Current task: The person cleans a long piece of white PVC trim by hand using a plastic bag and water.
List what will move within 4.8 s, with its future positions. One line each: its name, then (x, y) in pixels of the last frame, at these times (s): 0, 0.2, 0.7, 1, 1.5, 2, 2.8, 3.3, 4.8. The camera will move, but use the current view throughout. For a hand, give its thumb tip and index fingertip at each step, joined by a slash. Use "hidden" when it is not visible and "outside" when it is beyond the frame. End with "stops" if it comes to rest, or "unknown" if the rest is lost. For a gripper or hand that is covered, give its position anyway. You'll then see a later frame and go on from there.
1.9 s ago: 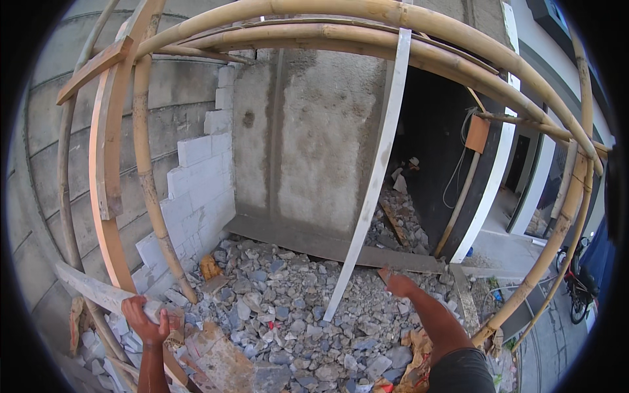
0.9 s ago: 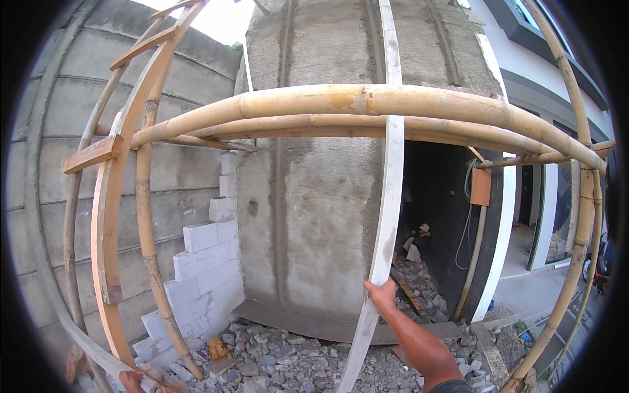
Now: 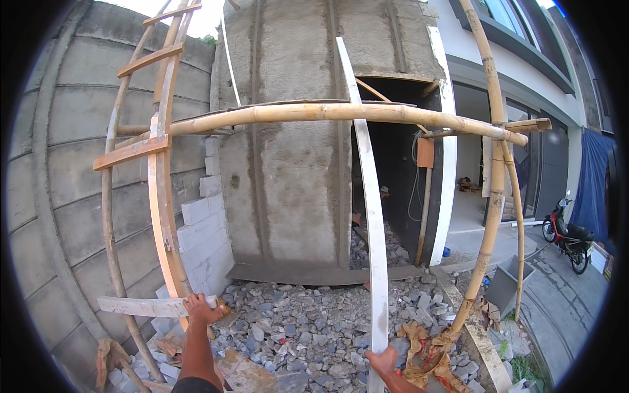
long white PVC trim: (374, 211) (388, 213) (413, 294) outside outside outside outside outside outside
left hand: (223, 310)/(198, 296) (222, 313)/(201, 294) (381, 316)/(387, 318) (400, 305)/(398, 308) (420, 360)/(412, 359) outside outside outside outside
right hand: (368, 352)/(380, 347) (398, 380)/(412, 369) outside outside unknown

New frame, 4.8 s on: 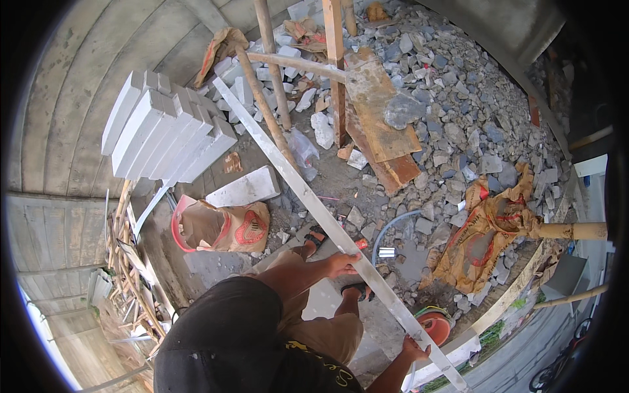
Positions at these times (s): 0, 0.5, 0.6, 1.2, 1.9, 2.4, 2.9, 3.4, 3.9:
long white PVC trim: (339, 238) (346, 247) (351, 252) (401, 271) (404, 281) (396, 265) (384, 224) stops
clear plastic bag: (303, 149) (303, 149) (303, 149) (303, 149) (303, 149) (303, 149) (303, 149) (311, 139) (347, 181)
red drinking straw: hidden hidden hidden hidden hidden hidden hidden (303, 138) (356, 202)
left hand: (362, 255)/(364, 260) (389, 279)/(388, 282) (395, 287)/(392, 291) (366, 213)/(394, 202) (366, 227)/(376, 222) (384, 253)/(395, 248) (385, 183)/(385, 171) (318, 153)/(313, 148) (344, 184)/(343, 185)
right hand: (428, 343)/(425, 336) (428, 323)/(421, 326) (428, 327)/(423, 330) (446, 321)/(440, 326) (439, 335)/(437, 340) (433, 303)/(436, 308) (394, 271)/(412, 268) (386, 248)/(404, 238) (346, 211)/(348, 207)

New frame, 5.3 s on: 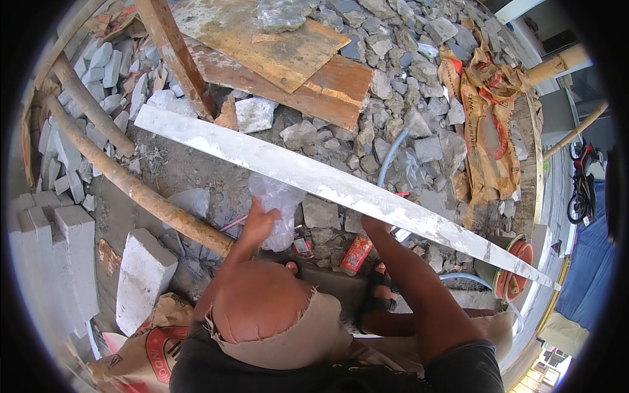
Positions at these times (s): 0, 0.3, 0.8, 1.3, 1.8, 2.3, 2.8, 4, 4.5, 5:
long white PVC trim: (383, 204) (383, 204) (383, 204) (383, 204) (383, 204) (383, 204) (383, 204) (383, 204) (383, 204) (316, 158)
clear plastic bag: (276, 208) (290, 191) (266, 180) (249, 191) (225, 199) (201, 156) (231, 168) (247, 207) (271, 202) (284, 153)
light blue water hose: (385, 172) (390, 169) (345, 254) (329, 246) (320, 244) (365, 194) (329, 184) (358, 248) (331, 275) (283, 218)
red drinking straw: (401, 195) (402, 181) (249, 171) (249, 190) (238, 208) (238, 208) (238, 208) (253, 188) (222, 181) (244, 190)
left hand: (275, 209)/(269, 190) (283, 192)/(281, 184) (257, 168)/(254, 161) (235, 177)/(248, 172) (204, 181)/(215, 176) (180, 121)/(196, 121) (212, 135)/(228, 135) (234, 183)/(248, 186) (196, 189)/(234, 167) (174, 135)/(206, 105)
right hand: (367, 204)/(375, 194) (369, 212)/(376, 200) (366, 279)/(363, 258) (364, 273)/(356, 258) (359, 272)/(350, 256) (419, 250)/(413, 227) (382, 234)/(374, 211) (383, 284)/(375, 258) (287, 219)/(246, 185) (283, 176)/(264, 149)

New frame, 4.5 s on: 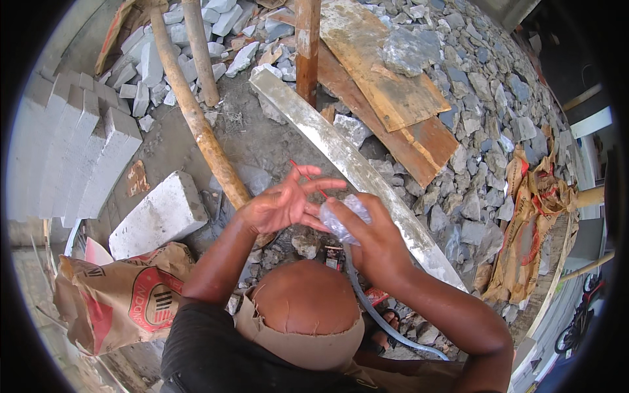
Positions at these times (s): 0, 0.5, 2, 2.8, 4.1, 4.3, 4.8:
long white PVC trim: (408, 226) (385, 199) (393, 234) (411, 269) (437, 306) (430, 313) (423, 315)
clear plastic bag: (343, 217) (362, 178) (286, 91) (336, 178) (445, 282) (480, 340) (481, 343)
light blue water hose: (364, 300) (390, 325) stops
red drinking straw: (309, 178) (326, 203) stops
left hand: (287, 173)/(323, 172) (272, 114)/(313, 104) (298, 142)/(335, 126) (278, 141)/(315, 136) (283, 113)/(286, 116) (277, 114)/(281, 116) (278, 127)/(283, 128)
right hand: (351, 237)/(339, 193) (359, 200)/(354, 170) (273, 146)/(284, 97) (317, 210)/(339, 164) (437, 284)/(439, 290) (485, 334)/(478, 337) (478, 344)/(481, 341)

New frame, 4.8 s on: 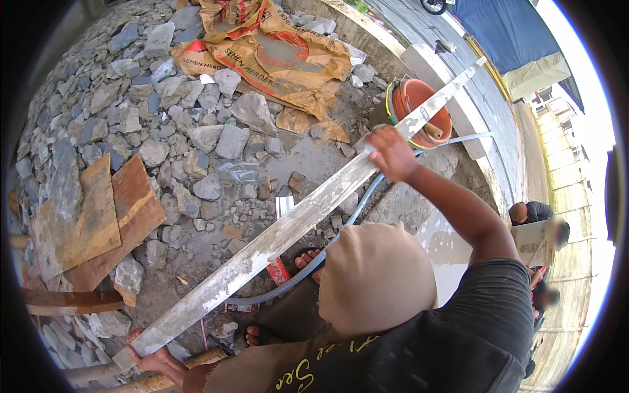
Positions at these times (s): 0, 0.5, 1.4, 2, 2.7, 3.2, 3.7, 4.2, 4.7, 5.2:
long white PVC trim: (319, 203) (294, 216) (240, 222) (209, 245) (280, 177) (310, 161) (321, 162) (319, 166) (322, 166) (332, 164)
clear plastic bag: (370, 145) (358, 206) (401, 209) stops
light blue water hose: (310, 267) (298, 277) (276, 273) (205, 284) (430, 153) (495, 161) (502, 146) (514, 135) (514, 115) (512, 106)
left hand: (128, 344)/(129, 339) (114, 341)/(119, 330) (115, 312)/(114, 307) (118, 316)/(123, 296) (106, 297)/(110, 280) (107, 301)/(111, 284) (99, 334)/(101, 321) (100, 310)/(100, 312) (102, 297)/(95, 304) (100, 297)/(85, 303)
right hand: (364, 161)/(365, 149) (349, 233)/(350, 214) (370, 213)/(362, 207) (383, 190)/(356, 193) (522, 162)/(501, 177) (531, 187)/(516, 199) (530, 181)/(518, 191) (528, 165)/(516, 173) (516, 135)/(505, 140) (512, 124)/(502, 128)

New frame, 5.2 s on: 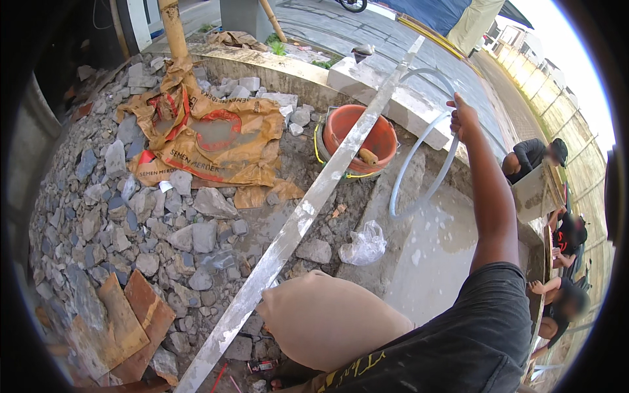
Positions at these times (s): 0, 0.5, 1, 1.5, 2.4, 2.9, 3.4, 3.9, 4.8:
long white PVC trim: (305, 214) (294, 231) (290, 232) (271, 246) (279, 254) (288, 234) (256, 268) (226, 302) (209, 319)
light blue water hose: (442, 78) (430, 87) (420, 118) (364, 213) (414, 112) (447, 87) (395, 113) (290, 221) (186, 285)
left hand: (146, 382)/(134, 388) (227, 358)/(206, 338) (228, 355)/(204, 345) (217, 344)/(194, 336) (209, 349)/(194, 335) (204, 348)/(188, 328) (214, 340)/(188, 325) (205, 351)/(178, 337) (184, 366)/(170, 354)
right hand: (457, 93)/(448, 103) (458, 114)/(449, 127) (469, 135)/(463, 157) (446, 199)/(439, 214) (497, 115)/(495, 142) (486, 97)/(482, 115) (488, 105)/(489, 125) (424, 134)/(417, 148) (258, 234)/(267, 225)

